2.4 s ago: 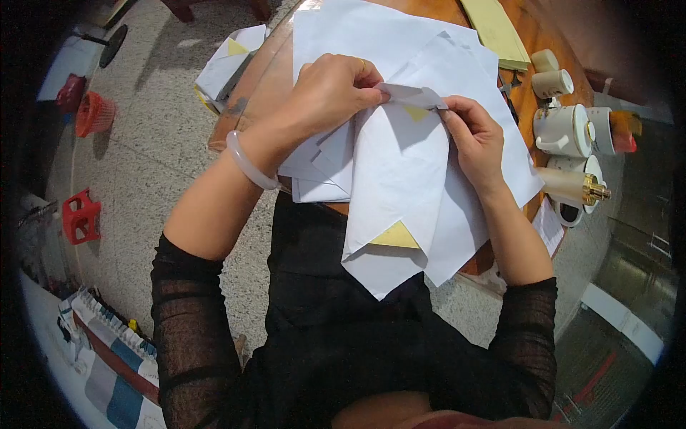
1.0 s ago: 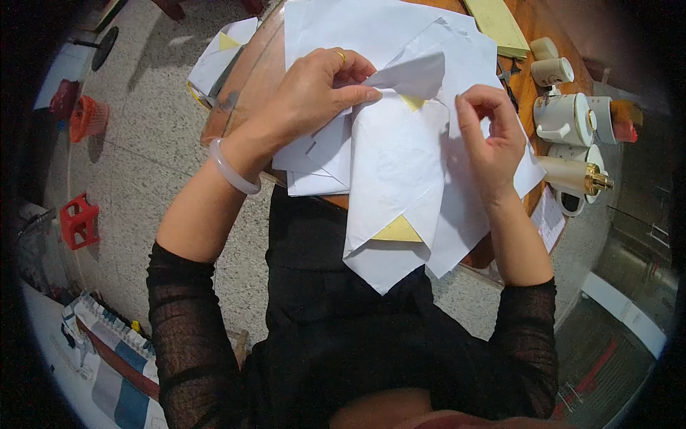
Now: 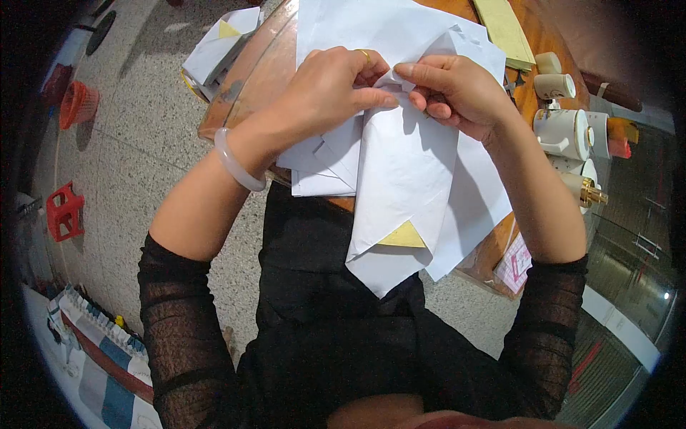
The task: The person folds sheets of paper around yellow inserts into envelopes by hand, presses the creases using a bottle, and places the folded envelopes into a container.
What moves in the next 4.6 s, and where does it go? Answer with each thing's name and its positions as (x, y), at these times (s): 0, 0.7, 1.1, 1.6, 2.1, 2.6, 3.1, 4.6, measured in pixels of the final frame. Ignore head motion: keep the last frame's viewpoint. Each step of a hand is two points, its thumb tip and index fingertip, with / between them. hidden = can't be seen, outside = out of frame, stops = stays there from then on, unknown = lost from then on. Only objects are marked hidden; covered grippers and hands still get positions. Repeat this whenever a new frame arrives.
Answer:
white paper envelope with yellow insert: (404, 177) (402, 176) (403, 178) (402, 178) (404, 178) (411, 184) (410, 184) (407, 196)
left hand: (390, 103)/(383, 79) (380, 80)/(379, 75) (377, 76)/(375, 72) (391, 78)/(392, 72) (384, 95)/(389, 88) (379, 123)/(396, 118) (386, 120)/(420, 93) (361, 180)/(394, 185)
right hand: (399, 62)/(410, 88) (404, 101)/(391, 89) (402, 108)/(393, 101) (394, 115)/(387, 108) (406, 133)/(422, 121) (458, 132)/(481, 95) (452, 128)/(455, 120) (420, 237)/(411, 182)

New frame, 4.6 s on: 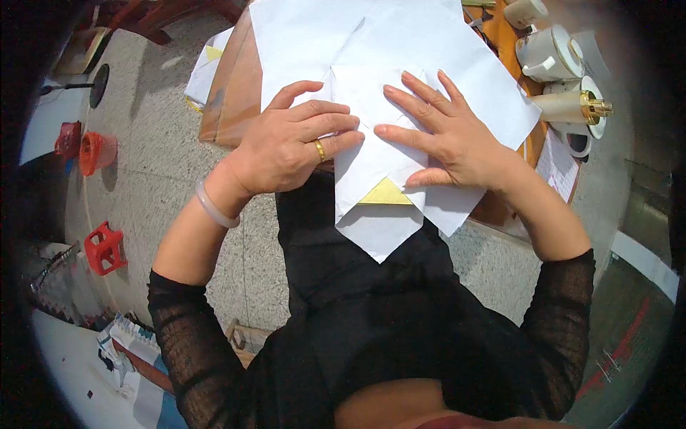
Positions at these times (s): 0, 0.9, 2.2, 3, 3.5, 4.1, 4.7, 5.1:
white paper envelope with yellow insert: (377, 145) (377, 154) (439, 134) (443, 130) (443, 133) (440, 112) (443, 109) (451, 108)
left hand: (327, 139)/(359, 136) (383, 130)/(377, 93) (414, 192)/(402, 143) (414, 190)/(407, 157) (415, 190)/(414, 185) (429, 170)/(444, 168) (415, 175)/(451, 171) (416, 170)/(451, 170)
right hand: (406, 185)/(380, 131) (419, 216)/(396, 169) (444, 173)/(496, 121) (448, 197)/(457, 166) (459, 193)/(461, 184) (471, 174)/(470, 166) (473, 200)/(475, 195) (561, 173)/(594, 163)

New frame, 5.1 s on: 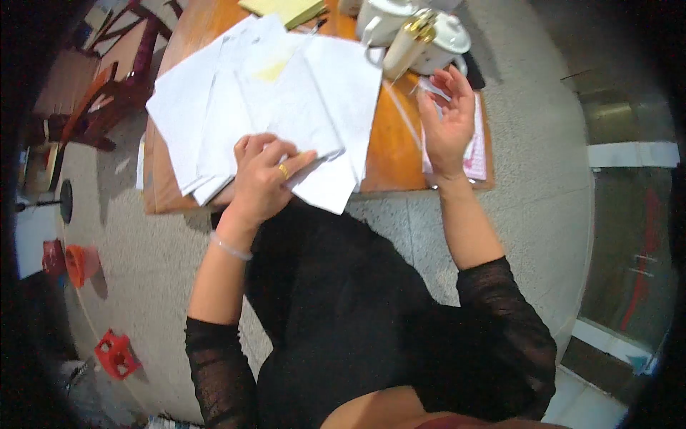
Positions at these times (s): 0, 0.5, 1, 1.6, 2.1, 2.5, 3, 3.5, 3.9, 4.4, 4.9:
white paper envelope with yellow insert: (292, 107) (285, 106) (287, 106) (285, 112) (283, 110) (282, 112) (282, 115) (279, 117) (282, 119) (281, 120) (291, 130)
frosted bottle with gold pump: (406, 48) (403, 42) (469, 144) (391, 212) (388, 203) (388, 203) (390, 201) (367, 206) (347, 210) (354, 210) (382, 237)
left hand: (292, 169)/(314, 154) (289, 171)/(312, 155) (291, 172)/(312, 155) (294, 176)/(312, 156) (293, 172)/(310, 154) (295, 172)/(311, 156) (294, 177)/(310, 156) (289, 186)/(308, 153) (289, 183)/(304, 152) (288, 183)/(307, 150) (319, 190)/(311, 155)
right hand: (415, 96)/(448, 68) (398, 39)/(450, 2) (511, 103)/(475, 34) (350, 185)/(345, 152) (346, 176)/(351, 147) (346, 178)/(351, 146) (351, 180)/(355, 143) (326, 197)/(316, 153) (310, 202)/(290, 163) (318, 201)/(302, 157) (352, 227)/(344, 185)

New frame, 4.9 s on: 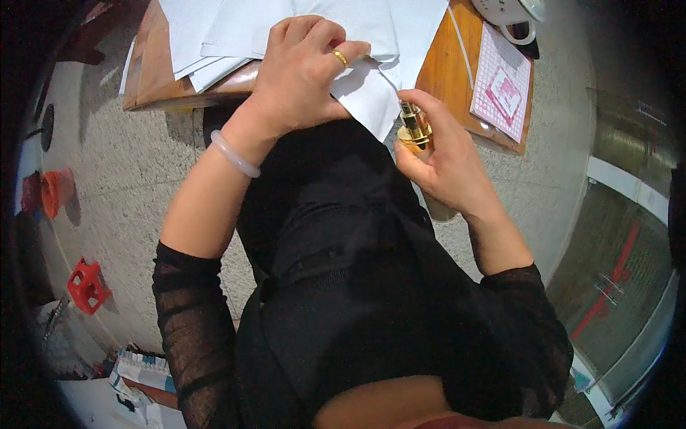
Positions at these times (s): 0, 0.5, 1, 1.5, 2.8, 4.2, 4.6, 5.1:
white paper envelope with yellow insert: (348, 17) (347, 9) outside outside outside outside stops
frosted bottle with gold pump: (428, 167) (438, 158) (443, 116) (430, 103) (406, 77) (486, 25) stops
left hand: (361, 95)/(366, 50) (353, 88)/(368, 48) (341, 91)/(360, 23) (343, 86)/(361, 23) (334, 81)/(346, 49) (331, 74)/(343, 52) stops
right hand: (401, 147)/(405, 94) (414, 135)/(424, 86) (415, 86)/(423, 34) (397, 72)/(398, 28) (352, 58)/(341, 11) (485, 10)/outside (512, 76)/(540, 46) (407, 79)/(371, 43)

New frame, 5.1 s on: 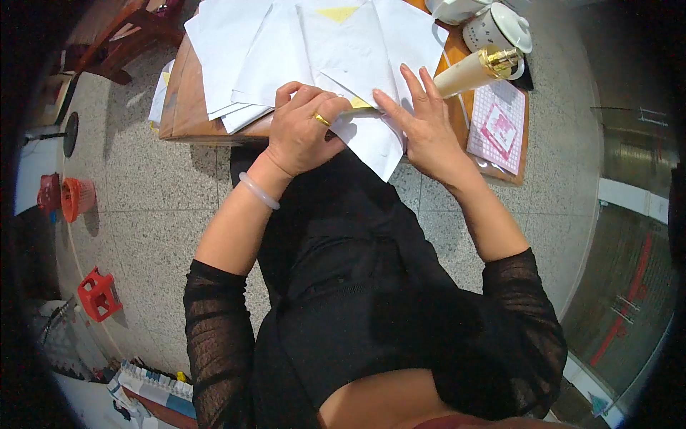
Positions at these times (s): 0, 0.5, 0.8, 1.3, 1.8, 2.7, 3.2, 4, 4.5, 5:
white paper envelope with yellow insert: (347, 58) (345, 58) (343, 57) (341, 52) (341, 54) (345, 60) (343, 60) (354, 70) (360, 73) (360, 77)
left hand: (342, 125)/(348, 107) (343, 129)/(346, 103) (340, 129)/(338, 89) (341, 128)/(333, 90) (338, 128)/(336, 90) (340, 125)/(339, 89) (343, 127)/(340, 92) (355, 132)/(352, 92) (366, 133)/(360, 90) (379, 148)/(359, 91)
right hand: (407, 126)/(374, 96) (387, 101)/(347, 84) (376, 126)/(348, 93) (357, 117)/(347, 90) (361, 107)/(331, 82) (357, 132)/(332, 124) (358, 133)/(337, 126) (405, 185)/(386, 146) (393, 198)/(375, 168) (395, 203)/(380, 178)

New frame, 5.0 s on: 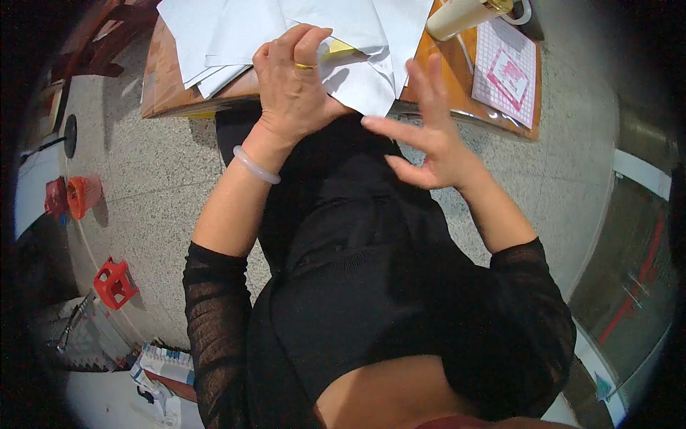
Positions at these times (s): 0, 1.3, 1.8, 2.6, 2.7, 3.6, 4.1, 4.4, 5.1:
white paper envelope with yellow insert: (334, 17) (334, 4) (331, 3) (325, 2) (323, 2) (321, 1) (321, 4) (320, 3) (326, 5)
left hand: (367, 94)/(332, 30) (349, 85)/(334, 32) (342, 81)/(333, 29) (344, 80)/(326, 31) (344, 82)/(329, 31) (351, 87)/(321, 33) (345, 86)/(315, 38) (344, 87)/(315, 38) (332, 81)/(331, 42)
right hand: (390, 155)/(365, 125) (395, 138)/(382, 82) (361, 113)/(391, 44) (346, 106)/(361, 44) (357, 99)/(368, 38) (335, 69)/(326, 8) (312, 65)/(292, 17) (349, 104)/(321, 49) (398, 85)/(379, 63)

